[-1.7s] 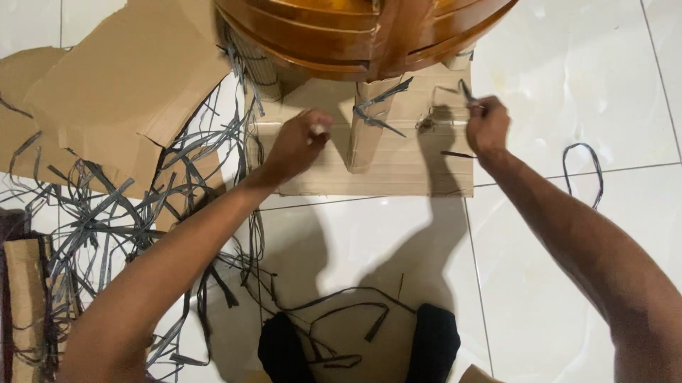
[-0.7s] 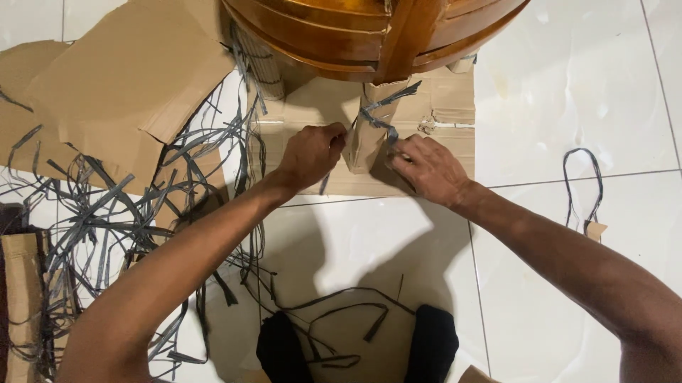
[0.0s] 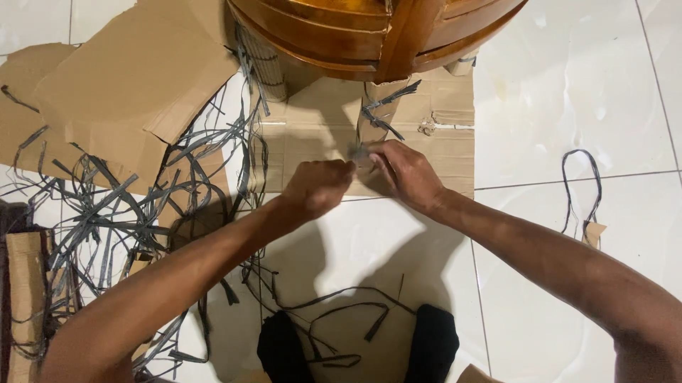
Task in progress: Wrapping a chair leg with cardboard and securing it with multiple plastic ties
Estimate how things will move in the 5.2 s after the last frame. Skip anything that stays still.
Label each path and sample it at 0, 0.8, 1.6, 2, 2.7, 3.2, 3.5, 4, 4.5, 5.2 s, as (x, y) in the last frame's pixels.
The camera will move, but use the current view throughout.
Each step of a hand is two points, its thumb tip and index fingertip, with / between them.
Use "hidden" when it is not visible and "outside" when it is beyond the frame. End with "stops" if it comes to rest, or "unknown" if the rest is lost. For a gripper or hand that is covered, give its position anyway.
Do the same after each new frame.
gray plastic tie: (359, 154) (369, 160) (367, 151) (370, 137) (373, 144) (375, 146) (372, 148) (367, 150) (359, 143) (368, 148)
left hand: (338, 179)/(346, 173) (357, 153)/(359, 150) (364, 155)/(365, 153) (346, 137)/(345, 138) (349, 137)/(346, 139) (357, 149)/(357, 138) (371, 159)/(366, 165) (362, 157)/(367, 158) (352, 142)/(356, 141) (365, 163)/(367, 158)
right hand: (372, 156)/(368, 151) (377, 159)/(370, 158) (368, 162)/(375, 162) (392, 149)/(396, 152) (388, 167)/(399, 167) (393, 172)/(399, 180) (369, 170)/(370, 175) (375, 153)/(372, 149) (372, 160)/(370, 156) (376, 144)/(367, 145)

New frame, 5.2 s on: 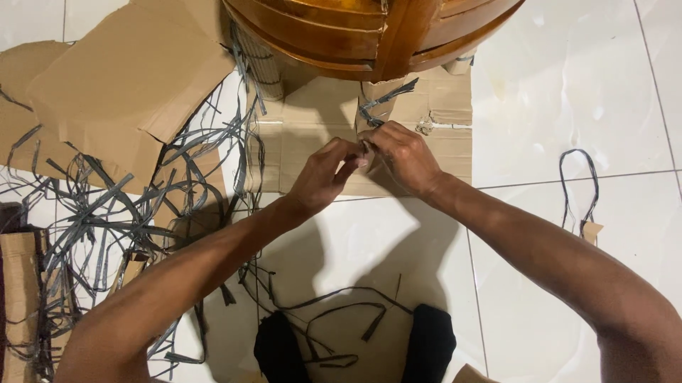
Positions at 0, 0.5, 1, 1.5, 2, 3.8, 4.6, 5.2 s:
gray plastic tie: (365, 146) (367, 139) (362, 137) (371, 140) (373, 134) (383, 138) stops
gray plastic tie: hidden hidden hidden hidden hidden (171, 184) (202, 154) (315, 174)
left hand: (362, 160)/(364, 155) (367, 146)/(364, 141) (349, 158)/(352, 155) (365, 142)/(367, 139) (370, 143)/(366, 139) (169, 192)/(171, 190) (201, 160)/(205, 155) (303, 171)/(302, 166)
right hand: (374, 141)/(364, 143) (366, 147)/(374, 155) (366, 138)/(374, 148) (377, 145)/(372, 146) (379, 134)/(384, 138) (412, 214)/(400, 203) (344, 228)/(348, 227) (322, 184)/(319, 198)

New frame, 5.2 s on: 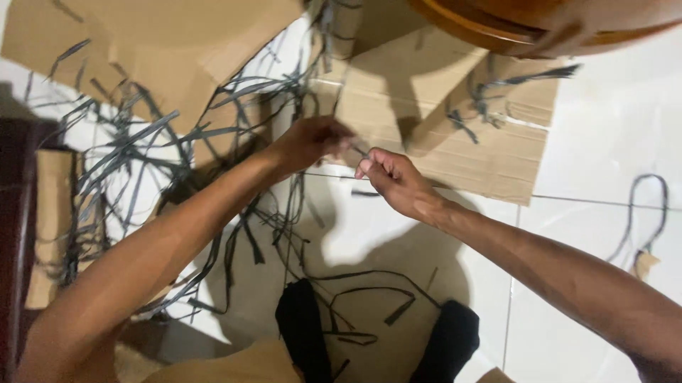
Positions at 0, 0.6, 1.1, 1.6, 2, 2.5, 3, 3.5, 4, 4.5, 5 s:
gray plastic tie: (359, 151) (478, 118) (415, 111) (405, 129) (404, 153) (419, 159) (424, 149) (428, 144) (418, 134) (420, 135) (429, 135)
left hand: (346, 145)/(344, 140) (379, 118)/(392, 100) (408, 108)/(409, 111) (387, 142)/(386, 145) (383, 157)/(387, 157) (418, 175)/(418, 174) (410, 151)/(410, 150) (426, 140)/(420, 151) (393, 127)/(389, 132) (391, 111)/(392, 111) (420, 140)/(415, 139)
right hand: (366, 162)/(360, 177) (475, 121)/(467, 111) (455, 123)/(462, 132) (431, 168)/(437, 169) (429, 159)/(421, 152) (423, 157)/(416, 156) (431, 152)/(431, 154) (436, 148)/(436, 152) (447, 155)/(448, 158) (440, 159)/(446, 157) (450, 143)/(440, 148)

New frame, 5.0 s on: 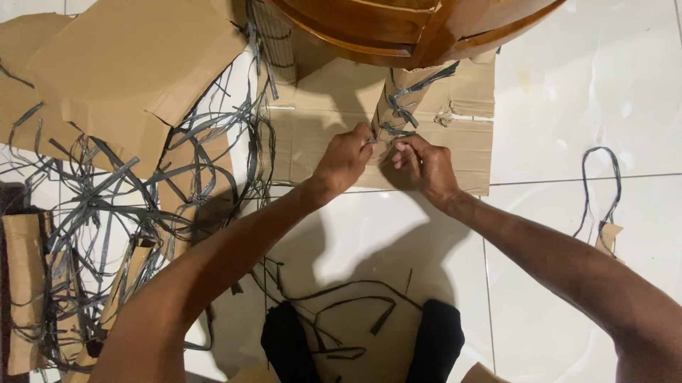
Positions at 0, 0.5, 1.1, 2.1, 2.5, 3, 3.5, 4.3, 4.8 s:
gray plastic tie: (382, 140) (385, 143) (379, 158) (379, 156) (377, 157) (377, 156) (377, 154) (380, 150) (380, 148)
right hand: (401, 145)/(394, 151) (401, 152)/(401, 158) (379, 167)/(378, 174) (388, 152)/(390, 153) (382, 162)/(381, 162) (388, 157)/(387, 163) (386, 148)/(383, 150) (380, 159)/(381, 155) (383, 151)/(383, 153)

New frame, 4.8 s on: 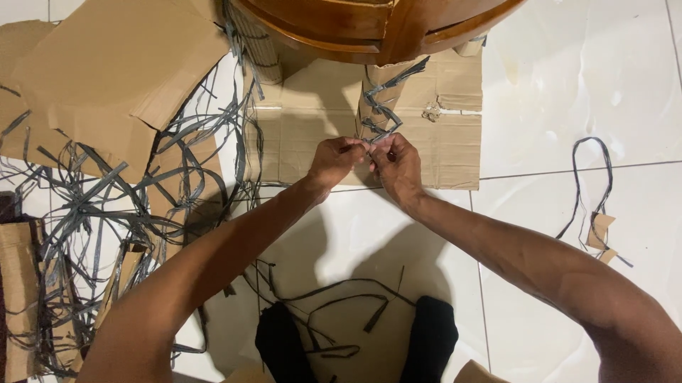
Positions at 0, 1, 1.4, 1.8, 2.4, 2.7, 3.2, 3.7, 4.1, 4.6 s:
gray plastic tie: (273, 183) (273, 183) (273, 183) (273, 183) (273, 183) (273, 183) (273, 183) (273, 183) (265, 186) (243, 155)
left hand: (367, 150)/(367, 147) (366, 146)/(367, 146) (367, 148)/(366, 148) (363, 150)/(365, 146) (367, 145)/(364, 142) (369, 146)/(364, 148) (349, 138)/(345, 136) (214, 159)/(210, 159) (243, 195)/(240, 190) (251, 165)/(250, 154)
right hand: (373, 147)/(373, 148) (373, 150)/(375, 148) (374, 144)/(372, 144) (374, 139)/(371, 147) (374, 140)/(372, 151) (375, 136)/(372, 146) (386, 134)/(384, 140) (402, 194)/(400, 190) (377, 199)/(380, 197) (365, 199)/(364, 200)

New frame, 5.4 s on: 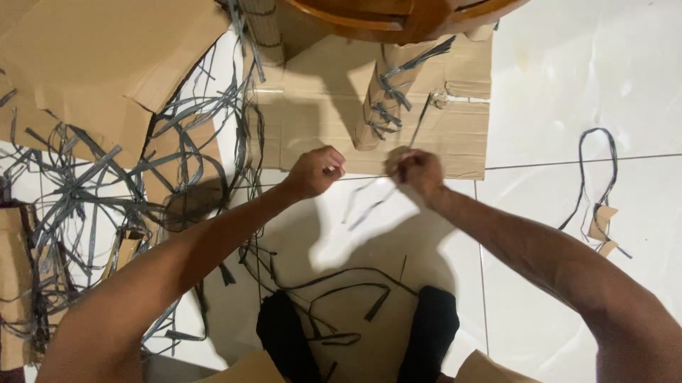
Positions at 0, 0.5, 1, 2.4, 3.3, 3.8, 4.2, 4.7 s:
gray plastic tie: (410, 149) (416, 144) (366, 126) (372, 143) (379, 143) (367, 144) (365, 146) (367, 139)
left hand: (344, 170)/(344, 160) (364, 117)/(376, 91) (346, 133)/(345, 135) (368, 160)/(367, 159) (376, 137)/(372, 150) (354, 140)/(352, 141) (345, 117)/(349, 124) (341, 112)/(345, 123)
right hand: (397, 152)/(391, 156) (406, 107)/(403, 107) (396, 154)/(393, 149) (373, 152)/(375, 158) (382, 147)/(383, 147) (385, 158)/(384, 158) (375, 161)/(369, 160) (386, 161)/(385, 164)

